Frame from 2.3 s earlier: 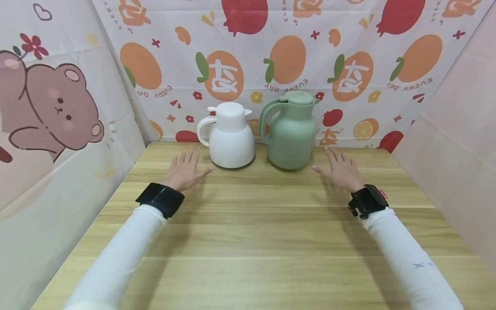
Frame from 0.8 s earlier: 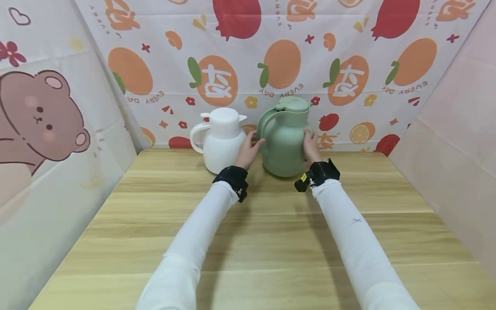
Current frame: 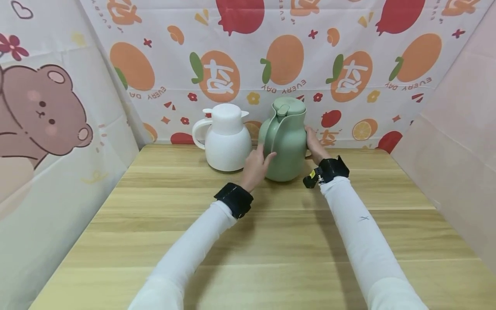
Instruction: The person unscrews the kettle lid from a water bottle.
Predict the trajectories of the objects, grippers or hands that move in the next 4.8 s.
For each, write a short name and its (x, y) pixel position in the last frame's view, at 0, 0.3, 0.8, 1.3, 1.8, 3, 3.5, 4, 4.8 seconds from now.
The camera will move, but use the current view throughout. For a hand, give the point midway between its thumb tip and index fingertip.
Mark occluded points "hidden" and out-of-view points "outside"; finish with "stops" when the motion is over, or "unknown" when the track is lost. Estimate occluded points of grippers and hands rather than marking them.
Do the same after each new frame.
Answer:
green thermos kettle: (284, 146) (280, 148) (276, 155) (274, 160) (272, 165) (270, 176) (270, 180) (268, 182) (268, 183)
green kettle lid with pale gray stopper: (289, 107) (286, 110) (281, 115) (279, 119) (277, 124) (275, 134) (274, 138) stops
left hand: (258, 150) (260, 156) (262, 169) (261, 176) (259, 184) (259, 202) (258, 209) (258, 211) (232, 174)
right hand: (292, 124) (290, 126) (285, 131) (282, 133) (282, 140) (280, 149) (280, 151) (280, 153) (282, 173)

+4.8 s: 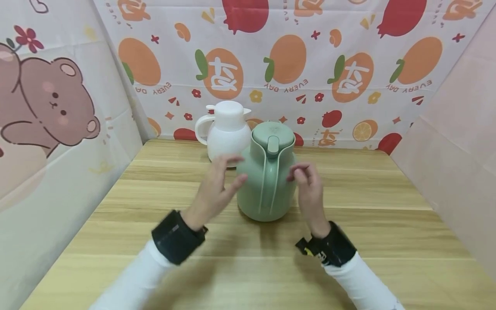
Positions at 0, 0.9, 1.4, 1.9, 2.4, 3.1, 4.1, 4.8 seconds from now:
left hand: (233, 167) (273, 145) (282, 146) (282, 146) (283, 143) (286, 138) (279, 138) (282, 135)
right hand: (281, 167) (248, 185) (250, 186) (250, 185) (251, 185) (252, 185) stops

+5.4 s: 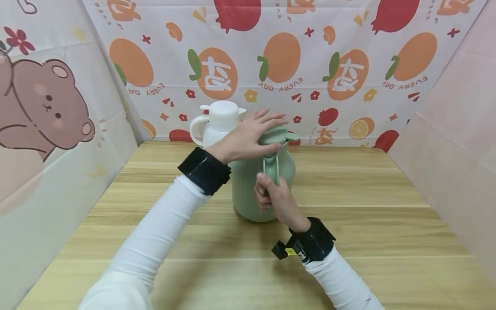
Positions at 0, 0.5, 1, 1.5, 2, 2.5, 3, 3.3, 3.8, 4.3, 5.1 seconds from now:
left hand: (272, 134) (270, 134) (271, 134) (264, 134) (261, 136) (265, 136) (266, 135) (260, 134) (259, 137) (263, 138) (263, 141)

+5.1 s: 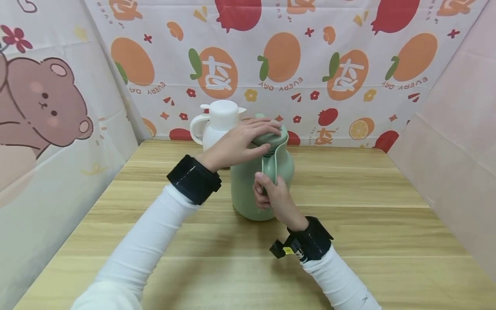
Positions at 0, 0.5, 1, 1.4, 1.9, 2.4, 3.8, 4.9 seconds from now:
left hand: (263, 140) (264, 140) (270, 137) (263, 136) (253, 136) (259, 138) (257, 137) (243, 136)

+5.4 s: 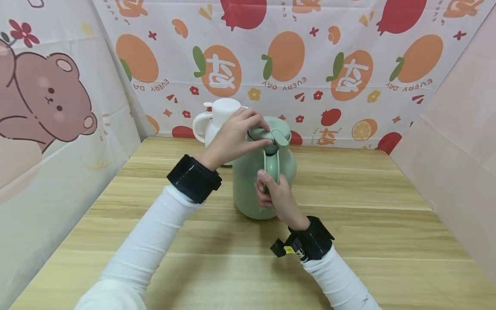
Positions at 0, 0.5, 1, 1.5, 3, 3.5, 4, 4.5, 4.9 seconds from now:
green kettle lid with pale gray stopper: (270, 131) (271, 131) (272, 131) (272, 130) (273, 120) (250, 111) (222, 126) (209, 153) (211, 165)
left hand: (255, 137) (265, 137) (260, 132) (258, 134) (279, 118) (237, 89) (193, 108) (182, 140) (184, 153)
right hand: (247, 184) (248, 183) (249, 183) (248, 183) (247, 181) (246, 182) (247, 183) (250, 182) (257, 179)

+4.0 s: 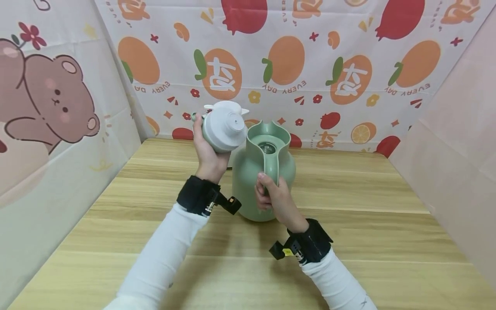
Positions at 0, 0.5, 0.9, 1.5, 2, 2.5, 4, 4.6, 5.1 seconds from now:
green thermos kettle: (264, 176) (264, 177) (266, 177) (281, 179) (290, 180) (296, 180) (329, 180) (341, 180) (350, 181)
green kettle lid with pale gray stopper: (223, 129) (210, 156) (211, 167) (228, 178) (236, 185) (243, 188) (275, 197) (286, 198) (295, 200)
left hand: (194, 111) (183, 143) (185, 156) (204, 167) (212, 173) (219, 179) (248, 189) unknown
right hand: (248, 186) (251, 185) (257, 182) (279, 185) (289, 186) (300, 185) (337, 184) (351, 185) (361, 185)

